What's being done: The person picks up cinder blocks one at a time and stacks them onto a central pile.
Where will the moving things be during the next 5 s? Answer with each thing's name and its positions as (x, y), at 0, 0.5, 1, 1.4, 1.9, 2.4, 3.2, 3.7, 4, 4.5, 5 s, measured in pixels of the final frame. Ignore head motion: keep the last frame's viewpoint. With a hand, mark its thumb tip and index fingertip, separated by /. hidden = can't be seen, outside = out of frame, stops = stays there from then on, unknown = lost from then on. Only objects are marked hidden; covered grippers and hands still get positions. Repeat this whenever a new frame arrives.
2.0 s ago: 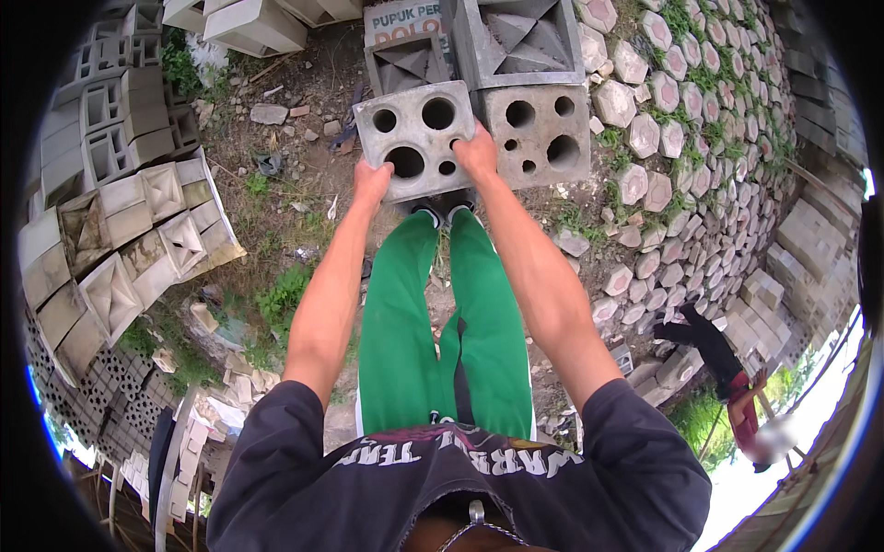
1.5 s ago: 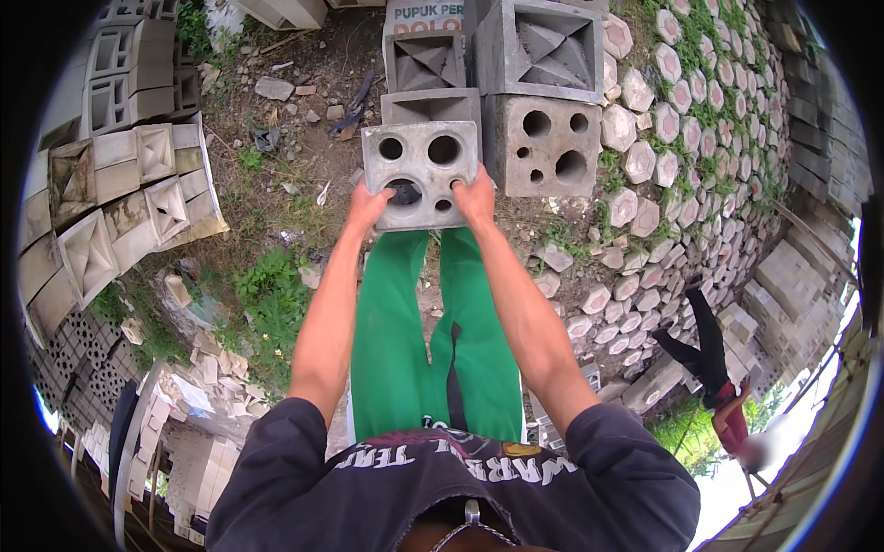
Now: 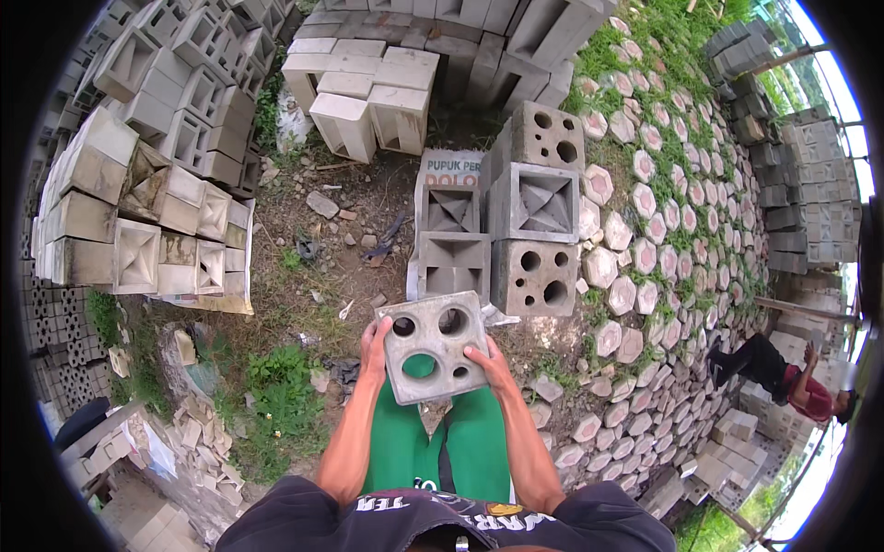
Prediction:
gray cinder block with round holes: (434, 346) (427, 479) outside outside outside outside outside outside outside outside outside
left hand: (384, 320)/(392, 318) (380, 498)/(378, 478) outside outside outside outside outside outside outside outside/(552, 550) outside/(558, 548)
right hand: (465, 349)/(470, 330) (452, 445)/(442, 422) (453, 537)/(443, 518) outside/(480, 550) outside outside outside outside outside outside outside

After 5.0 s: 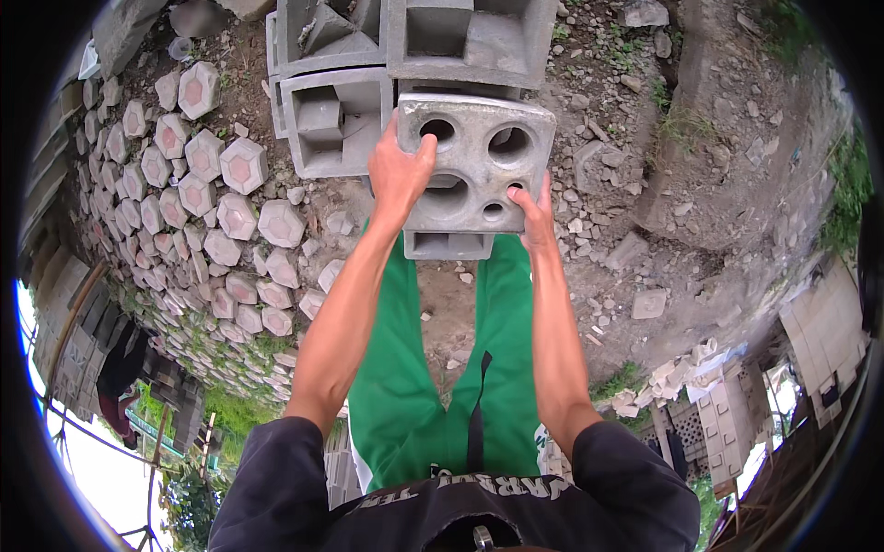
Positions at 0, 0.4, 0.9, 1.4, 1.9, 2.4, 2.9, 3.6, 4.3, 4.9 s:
gray cinder block with round holes: (470, 166) (463, 144) (459, 142) (461, 142) (461, 142) (461, 142) (461, 142) hidden hidden hidden
left hand: (428, 140)/(400, 118) (419, 114)/(393, 96) (414, 107)/(390, 91) (419, 205)/(403, 195) (416, 351)/(407, 358) (493, 424)/(483, 419) (553, 451)/(532, 442) (544, 467)/(538, 457) (548, 474)/(548, 469) (504, 482)/(509, 479)
right hand: (514, 190)/(525, 167) (502, 165)/(514, 138) (498, 159)/(510, 135) (507, 213)/(512, 195) (641, 320)/(625, 324) (537, 424)/(532, 419) (550, 458)/(545, 452) (529, 462)/(520, 458) (520, 474)/(518, 469) (478, 482)/(479, 479)

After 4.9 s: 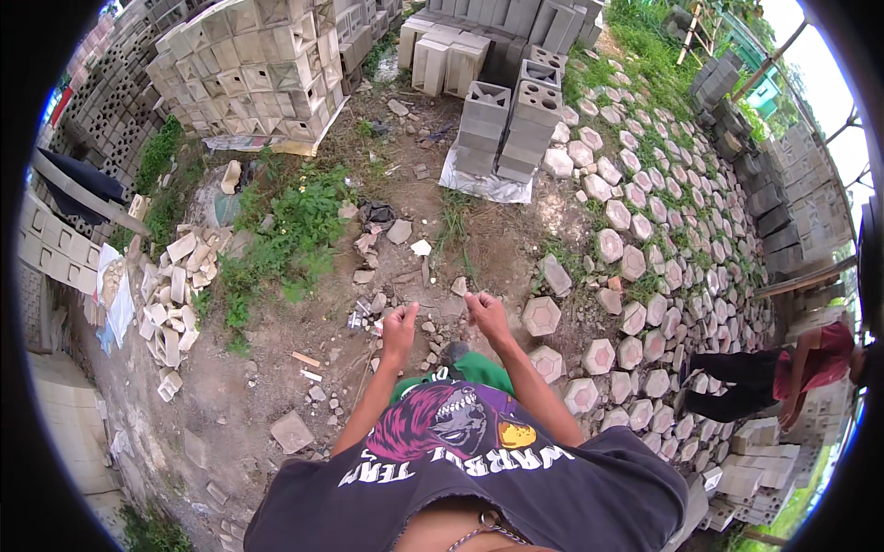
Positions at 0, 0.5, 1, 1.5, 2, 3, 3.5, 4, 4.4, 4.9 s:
brownish cinder block with round holes: (540, 98) (540, 98) (540, 98) (540, 98) (540, 98) (540, 98) (531, 114) (533, 115) (534, 121) (545, 117)
left hand: (414, 304)/(411, 324) (443, 269)/(438, 289) (450, 198)/(444, 215) (473, 158)/(463, 171) (503, 107)/(510, 122) (522, 84)/(517, 90) (517, 113)/(503, 108) (515, 117)/(508, 112) (518, 118)/(513, 116) (527, 115)/(516, 115)
right hand: (467, 295)/(470, 311) (513, 272)/(510, 281) (514, 220)/(512, 230) (522, 182)/(519, 190) (550, 129)/(547, 136) (557, 106)/(556, 114) (546, 125)/(558, 127) (547, 125)/(554, 121) (546, 135)/(551, 133) (561, 128)/(560, 129)

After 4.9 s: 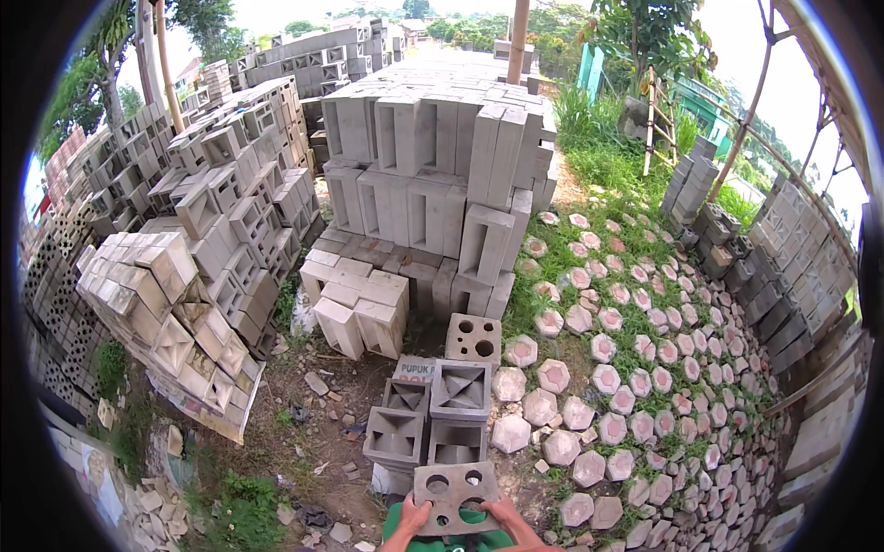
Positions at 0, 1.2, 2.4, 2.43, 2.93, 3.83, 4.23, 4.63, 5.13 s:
brownish cinder block with round holes: (456, 498) outside outside outside hidden hidden hidden hidden hidden
left hand: (431, 503)/(420, 490) outside outside outside unknown
right hand: (480, 508)/(482, 495) (307, 539)/(294, 529) outside outside unknown

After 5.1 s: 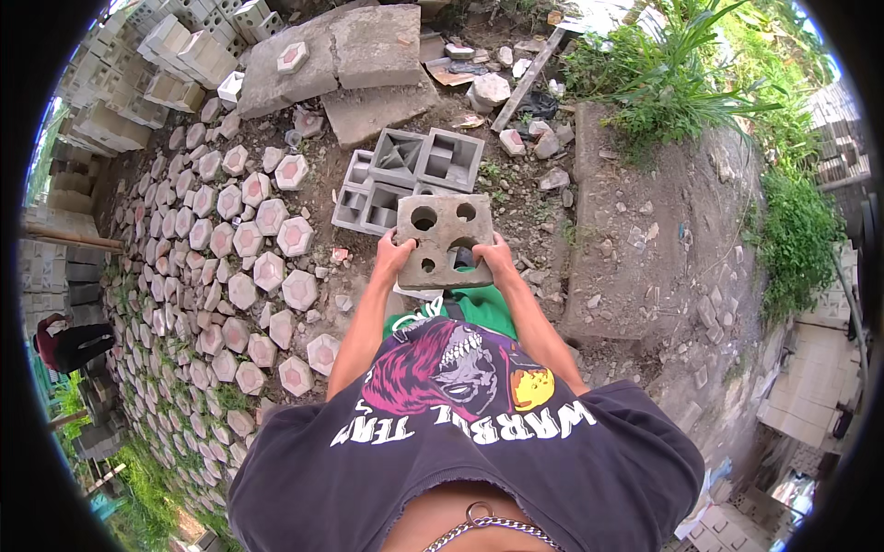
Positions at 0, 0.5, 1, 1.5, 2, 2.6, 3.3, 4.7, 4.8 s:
brownish cinder block with round holes: (445, 240) (474, 184) (456, 147) (452, 124) (457, 120) (464, 130) (455, 145) hidden hidden
left hand: (414, 244)/(405, 230) (436, 220)/(429, 207) (427, 187)/(425, 178) (427, 164)/(420, 148) (428, 163)/(423, 146) (424, 162)/(421, 152) (465, 289)/(449, 304) (510, 518)/(503, 522) (507, 521)/(500, 525)
right hand: (475, 256)/(481, 233) (488, 236)/(492, 223) (473, 213)/(478, 205) (469, 181)/(480, 170) (470, 181)/(487, 168) (464, 176)/(483, 173) (495, 285)/(487, 291) (493, 541)/(493, 536) (483, 546)/(484, 540)

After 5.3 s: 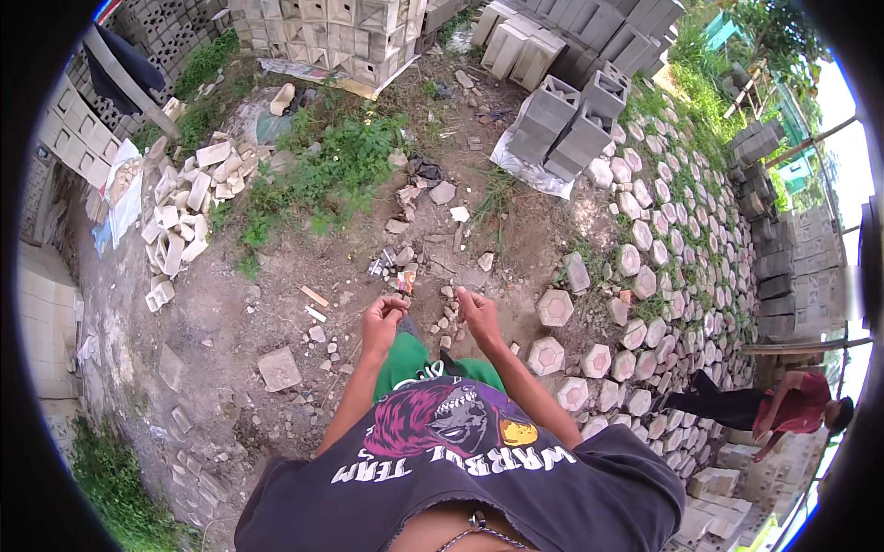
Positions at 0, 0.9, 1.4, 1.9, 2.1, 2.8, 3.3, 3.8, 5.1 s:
left hand: (400, 312)/(404, 308) (518, 232)/(502, 240) (571, 210)/(567, 228) (569, 198)/(570, 204) (578, 175)/(577, 174) (573, 139)/(563, 139) (586, 117)/(581, 118) (587, 102)/(582, 108) (554, 79)/(543, 82)
right hand: (460, 292)/(459, 312) (546, 253)/(537, 265) (588, 225)/(582, 230) (585, 204)/(581, 207) (592, 181)/(587, 184) (584, 145)/(579, 149) (602, 115)/(598, 119) (600, 104)/(596, 108) (581, 104)/(580, 112)

